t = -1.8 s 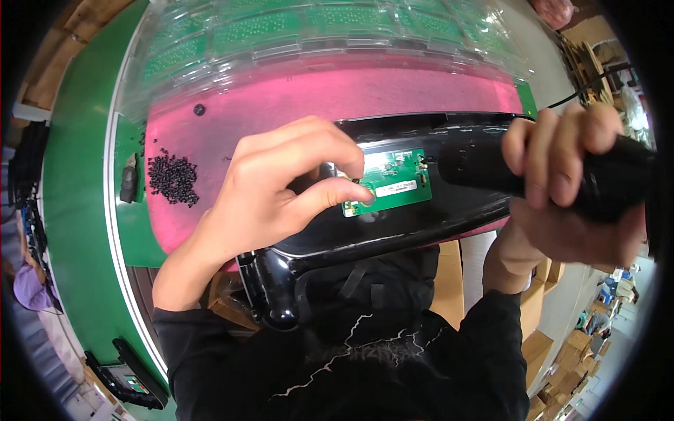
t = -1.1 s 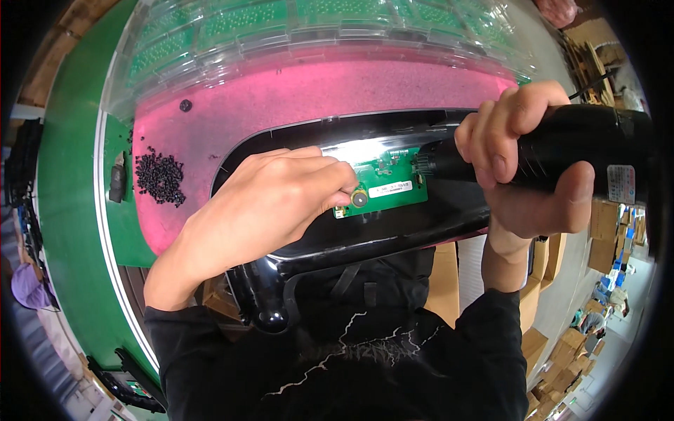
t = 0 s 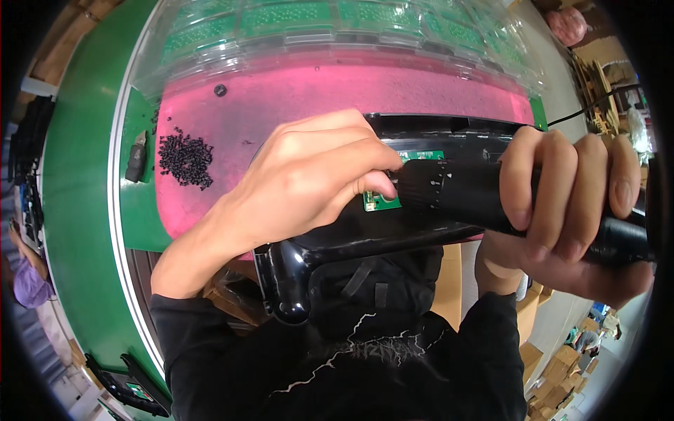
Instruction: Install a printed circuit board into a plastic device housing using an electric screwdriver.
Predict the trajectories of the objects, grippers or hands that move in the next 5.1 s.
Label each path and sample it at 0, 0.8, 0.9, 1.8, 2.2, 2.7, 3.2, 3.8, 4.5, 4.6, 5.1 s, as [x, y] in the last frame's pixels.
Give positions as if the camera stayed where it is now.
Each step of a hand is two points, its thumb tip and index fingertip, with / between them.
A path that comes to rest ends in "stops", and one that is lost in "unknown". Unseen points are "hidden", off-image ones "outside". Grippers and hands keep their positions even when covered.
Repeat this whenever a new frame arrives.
black electric screwdriver: [521, 200] [525, 158] [525, 157] [515, 122] [534, 185] [530, 216] [526, 217] [527, 214] [528, 233] [528, 215] [531, 228]
left hand: [383, 186]/[382, 163] [360, 162]/[362, 146] [356, 162]/[361, 147] [367, 170]/[385, 146] [377, 186]/[393, 157] [389, 188]/[407, 163] [383, 173]/[406, 139] [370, 164]/[400, 133] [380, 158]/[400, 134] [378, 160]/[400, 136] [374, 196]/[404, 168]
right hand: [629, 300]/[620, 194] [606, 205]/[499, 112] [605, 213]/[497, 116] [580, 243]/[451, 119] [618, 346]/[617, 214] [598, 381]/[621, 267] [573, 360]/[552, 226] [514, 393]/[478, 243] [465, 381]/[448, 280] [464, 382]/[450, 278] [565, 387]/[570, 266]

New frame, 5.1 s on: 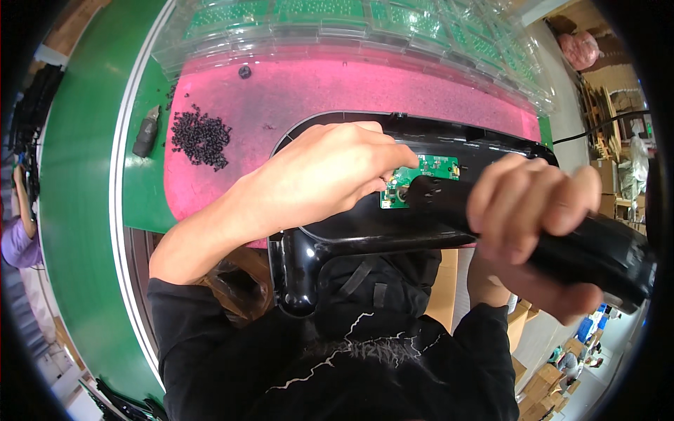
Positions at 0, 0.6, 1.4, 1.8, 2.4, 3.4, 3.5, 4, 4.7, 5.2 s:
black electric screwdriver: [527, 232] [539, 245] [559, 213] [555, 220] [566, 178] [510, 101] stops
black plastic housing: [398, 217] [398, 217] [398, 217] [398, 217] [396, 204] [33, 144] hidden [35, 199] [72, 263] [72, 263]
green circuit board: [418, 176] [418, 176] [418, 176] [418, 176] [413, 181] [16, 162] [20, 157] hidden hidden [74, 268]
black plastic housing: hidden hidden hidden hidden hidden [554, 301] [554, 301] [554, 301] [484, 269] [548, 313]
white foam sheet: hidden hidden hidden hidden hidden [455, 283] [454, 283] [470, 282] [477, 291] [529, 285]
left hand: [382, 182]/[412, 157] [406, 191]/[429, 166] [361, 139]/[335, 92] [365, 112]/[382, 100] [361, 128]/[365, 109] [28, 225]/[38, 217] [20, 234]/[31, 228] [29, 209]/[32, 201] [67, 147]/[63, 113] [257, 15]/outside
right hand: [582, 340]/[567, 213] [581, 366]/[607, 270] [612, 248]/[574, 181] [599, 282]/[575, 192] [607, 192]/[550, 148] [443, 257]/[447, 259] [433, 258]/[438, 258] [459, 261]/[465, 255] [454, 276]/[464, 262] [544, 328]/[552, 327]

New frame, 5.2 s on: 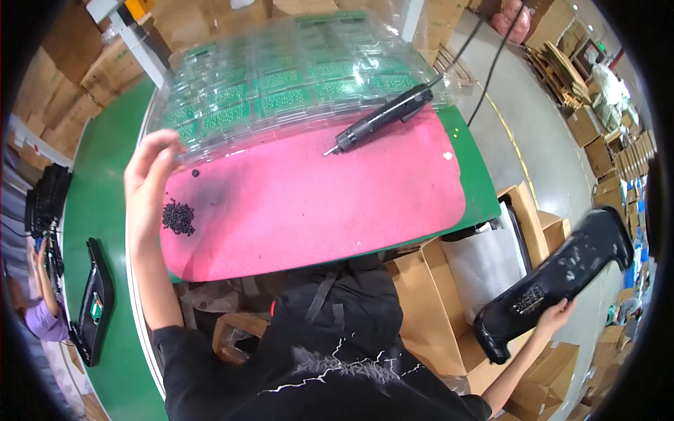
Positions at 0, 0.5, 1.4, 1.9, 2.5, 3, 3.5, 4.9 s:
black plastic housing: [553, 284] [326, 195] [319, 221] [308, 223] stops
green circuit board: hidden hidden [340, 27] [302, 95] [311, 188] [312, 208] [303, 211] [315, 201]
left hand: [169, 152]/[175, 136] [293, 192]/[300, 162] [278, 191]/[272, 185] [263, 169]/[239, 99] [271, 223]/[265, 150] [268, 233]/[275, 191] [262, 239]/[265, 201] [168, 207]/[175, 193]
right hand: [564, 300]/[573, 295] [438, 250]/[433, 247] [341, 27]/[328, 15] [313, 77]/[299, 66] [339, 177]/[346, 155] [336, 221]/[329, 182] [327, 222]/[318, 187] [413, 101]/[412, 83]

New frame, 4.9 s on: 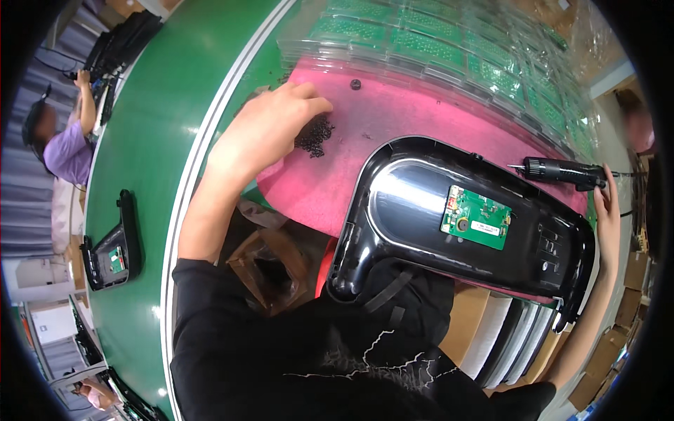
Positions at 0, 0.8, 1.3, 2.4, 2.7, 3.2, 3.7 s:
black electric screwdriver: [563, 173] [595, 205] [550, 231] [584, 229] [583, 205] [588, 202] [583, 190]
bunch of small black screws: [314, 126] hidden hidden [515, 182] [520, 163] hidden hidden
left hand: [298, 115]/[320, 102] [473, 155]/[484, 144] [500, 143]/[499, 147] [493, 185]/[500, 173] [497, 167]/[504, 160] [484, 193]/[485, 184] [468, 187]/[473, 183]
right hand: [598, 188]/[601, 168] [647, 222]/[629, 163] [635, 247]/[596, 195] [636, 297]/[636, 241] [632, 280]/[626, 211] [624, 206]/[592, 175] [605, 188]/[575, 166]

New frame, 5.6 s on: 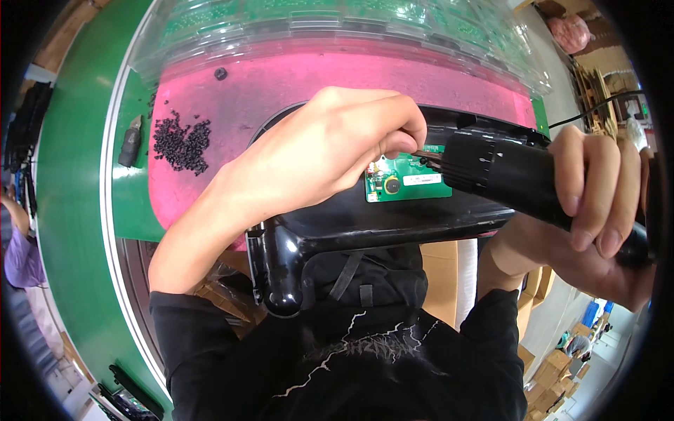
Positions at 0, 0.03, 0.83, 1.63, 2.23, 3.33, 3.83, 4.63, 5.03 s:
black electric screwdriver: [548, 189] [549, 191] [538, 169] [544, 182] [574, 272] [513, 247] [510, 244] [545, 261] [565, 264]
bunch of small black screws: [432, 162] [434, 164] hidden hidden [469, 221] hidden hidden [431, 229] hidden
left hand: [386, 141]/[406, 137] [387, 139]/[405, 135] [397, 102]/[388, 104] [389, 139]/[390, 129] [422, 194]/[439, 191] [399, 160]/[408, 148] [407, 148]/[388, 137] [408, 215]/[410, 195] [441, 269]/[455, 165]
right hand: [628, 313]/[625, 265] [628, 314]/[625, 268] [635, 216]/[554, 121] [605, 285]/[541, 159] unknown

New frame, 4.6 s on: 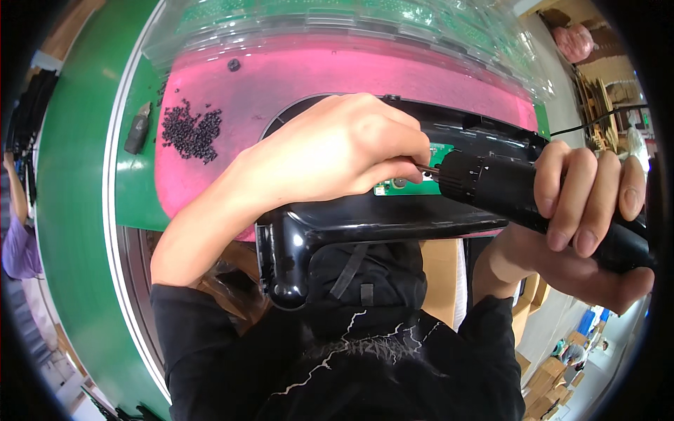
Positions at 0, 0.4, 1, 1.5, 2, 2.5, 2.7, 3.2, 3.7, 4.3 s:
black electric screwdriver: [542, 202] [563, 214] [565, 186] [547, 134] [516, 92] stops
black plastic housing: [395, 205] [395, 205] [395, 205] [399, 196] [438, 180] [39, 130] [44, 153] [54, 181] [45, 197] [45, 197]
green circuit board: [416, 177] [416, 177] [416, 177] [413, 170] [405, 167] hidden [25, 155] [62, 187] [50, 206] [50, 206]
black plastic housing: hidden hidden hidden hidden [515, 276] [475, 261] [473, 264] [482, 279] [542, 324] [418, 185]
left hand: [411, 179]/[413, 160] [446, 218]/[452, 129] [406, 142]/[423, 115] [366, 112]/[369, 85] [337, 111]/[355, 93] [28, 241]/[32, 244] unknown
right hand: [624, 321]/[626, 206] [625, 300]/[622, 206] [618, 213]/[571, 158] [590, 104]/[574, 100] [605, 222]/[616, 227] [473, 258]/[495, 256] [477, 259]/[495, 258] [487, 276]/[497, 279] [615, 313]/[608, 298] [505, 242]/[506, 205]

